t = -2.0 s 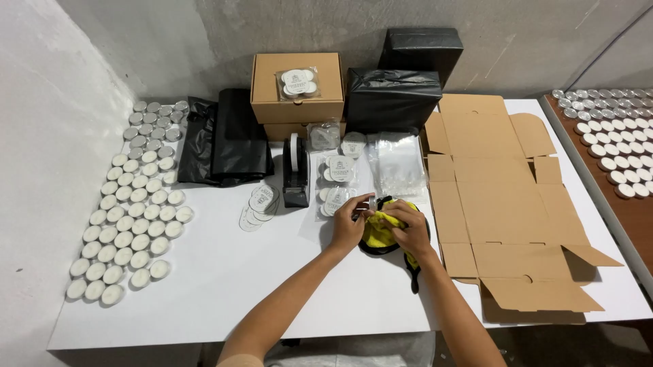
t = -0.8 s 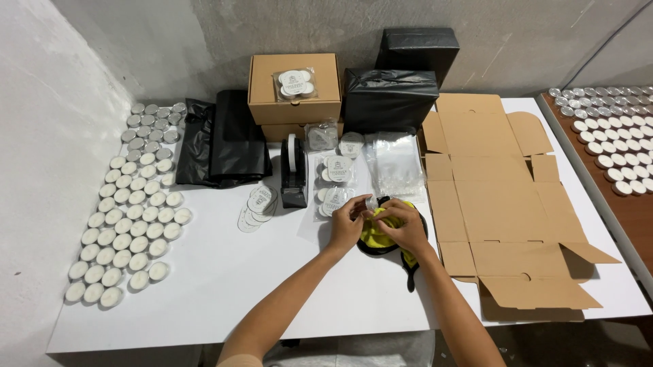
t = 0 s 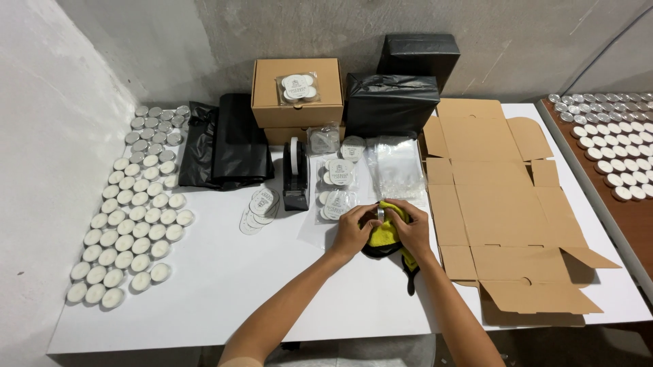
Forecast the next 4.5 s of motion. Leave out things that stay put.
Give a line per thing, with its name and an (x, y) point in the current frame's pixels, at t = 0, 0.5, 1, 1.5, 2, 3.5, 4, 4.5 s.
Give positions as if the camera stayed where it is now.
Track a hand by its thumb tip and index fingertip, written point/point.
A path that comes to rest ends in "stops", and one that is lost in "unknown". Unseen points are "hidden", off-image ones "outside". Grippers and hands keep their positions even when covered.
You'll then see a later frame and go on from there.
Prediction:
left hand: (382, 218)/(379, 204) (380, 217)/(378, 204) (376, 215)/(378, 203) (379, 215)/(376, 201) (375, 211)/(374, 199) (372, 211)/(373, 196) (379, 217)/(381, 205) (369, 214)/(376, 199)
right hand: (388, 208)/(385, 198) (386, 210)/(381, 205) (384, 214)/(380, 211) (378, 219)/(385, 208) (384, 215)/(386, 208) (379, 215)/(376, 217) (392, 205)/(393, 203) (379, 216)/(379, 210)

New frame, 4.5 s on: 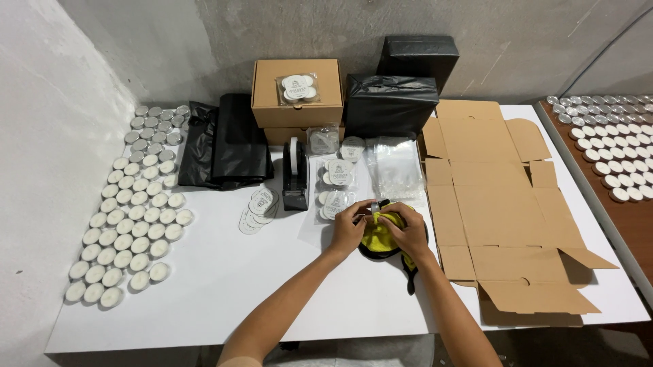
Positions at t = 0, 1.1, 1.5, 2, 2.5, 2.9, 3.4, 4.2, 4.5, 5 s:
right hand: (379, 216)/(379, 210) (387, 207)/(381, 202) (379, 221)/(374, 217) (384, 220)/(385, 212) (387, 208)/(381, 200) (387, 207)/(381, 197) (382, 218)/(390, 214) (384, 214)/(383, 212) (387, 209)/(384, 198) (387, 207)/(382, 201)

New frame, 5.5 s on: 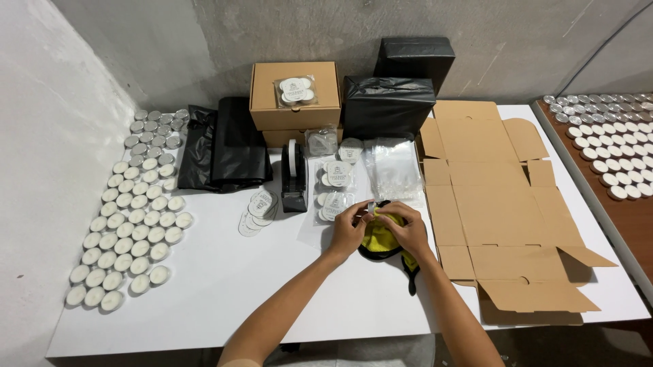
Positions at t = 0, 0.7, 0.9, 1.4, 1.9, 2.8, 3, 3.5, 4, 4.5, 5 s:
left hand: (371, 211)/(372, 199) (376, 214)/(376, 203) (372, 213)/(374, 203) (372, 213)/(373, 202) (373, 211)/(373, 200) (378, 216)/(376, 203) (378, 215)/(377, 204) (375, 215)/(373, 203) (378, 215)/(373, 201) (356, 217)/(355, 205) (342, 216)/(344, 211)
right hand: (378, 215)/(375, 209) (384, 206)/(381, 202) (379, 215)/(377, 211) (379, 214)/(378, 210) (381, 211)/(378, 208) (383, 210)/(380, 209) (384, 206)/(380, 207) (379, 213)/(378, 215) (377, 216)/(374, 201) (372, 228)/(367, 205) (354, 226)/(352, 215)

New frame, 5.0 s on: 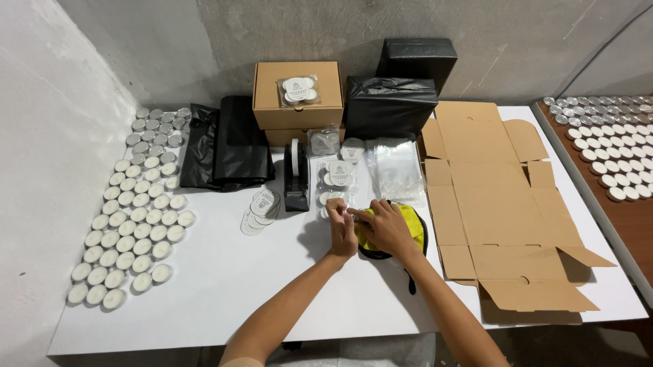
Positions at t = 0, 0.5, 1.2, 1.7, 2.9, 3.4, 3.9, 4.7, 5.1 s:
white tealight candle in metal cup: hidden hidden hidden (332, 243) (333, 234) (337, 226) (342, 216) (340, 209) (339, 201)
left hand: (344, 214)/(346, 209) (358, 208)/(351, 209) (322, 234)/(320, 233) (328, 223)/(328, 223) (329, 224)/(327, 223) (330, 230)/(329, 228) (330, 227)/(329, 226) (326, 231)/(331, 228) (322, 230)/(331, 225)
right hand: (356, 225)/(354, 214) (361, 218)/(358, 213) (362, 215)/(363, 200) (334, 248)/(333, 236) (336, 239)/(337, 223) (339, 230)/(338, 221) (349, 221)/(348, 220) (350, 223)/(346, 220) (338, 230)/(342, 215)

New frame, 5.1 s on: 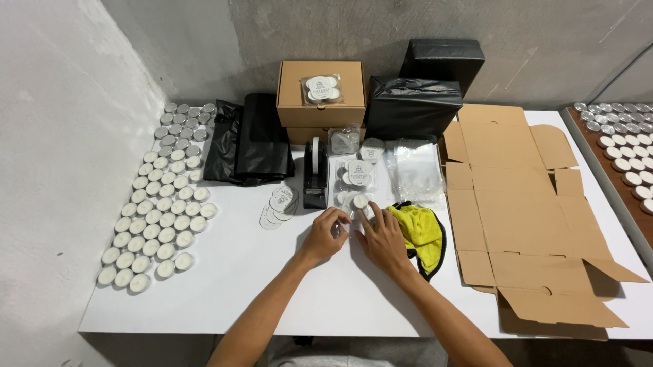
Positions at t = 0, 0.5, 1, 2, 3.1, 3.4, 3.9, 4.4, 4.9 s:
yellow cloth with black trim: (417, 236) (417, 236) (417, 236) (417, 236) (417, 236) (417, 236) (417, 236) (417, 236) (400, 227)
white tealight candle in metal cup: (208, 210) (208, 210) (208, 210) (208, 210) (208, 210) (208, 210) (216, 208) (223, 206) (355, 197)
left hand: (341, 229)/(349, 224) (338, 228)/(350, 221) (347, 225)/(349, 226) (350, 233)/(353, 233) (350, 237)/(348, 237) (330, 222)/(319, 231) (213, 213)/(206, 199) (234, 208)/(220, 196) (366, 211)/(366, 190)
right hand: (356, 229)/(360, 214) (360, 234)/(366, 236) (361, 229)/(367, 227) (363, 223)/(364, 214) (358, 231)/(358, 206) (357, 231)/(359, 203) (356, 233)/(359, 201) (364, 225)/(375, 200) (415, 230)/(415, 211)

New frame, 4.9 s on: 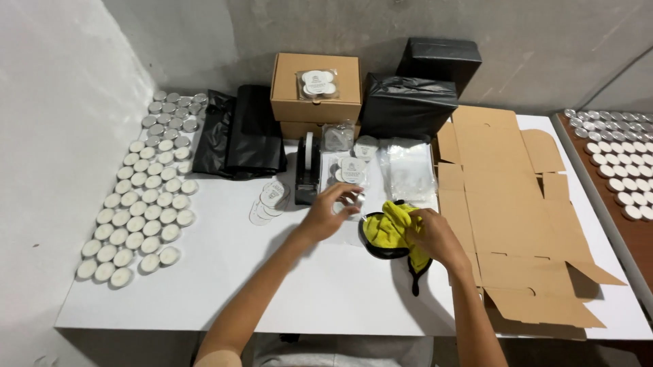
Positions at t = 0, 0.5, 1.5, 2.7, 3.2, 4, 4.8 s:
white tealight candle in metal cup: (350, 199) (406, 211) (401, 209) (398, 206) (405, 212) (404, 216) (398, 208)
left hand: (361, 213)/(361, 192) (406, 216)/(406, 202) (401, 213)/(402, 201) (394, 211)/(401, 199) (405, 220)/(406, 207) (404, 221)/(406, 208) (395, 213)/(400, 199)
right hand: (409, 234)/(410, 215) (417, 205)/(421, 201) (413, 207)/(409, 199) (407, 215)/(406, 212) (415, 208)/(412, 204) (416, 214)/(407, 209) (407, 222)/(400, 216)

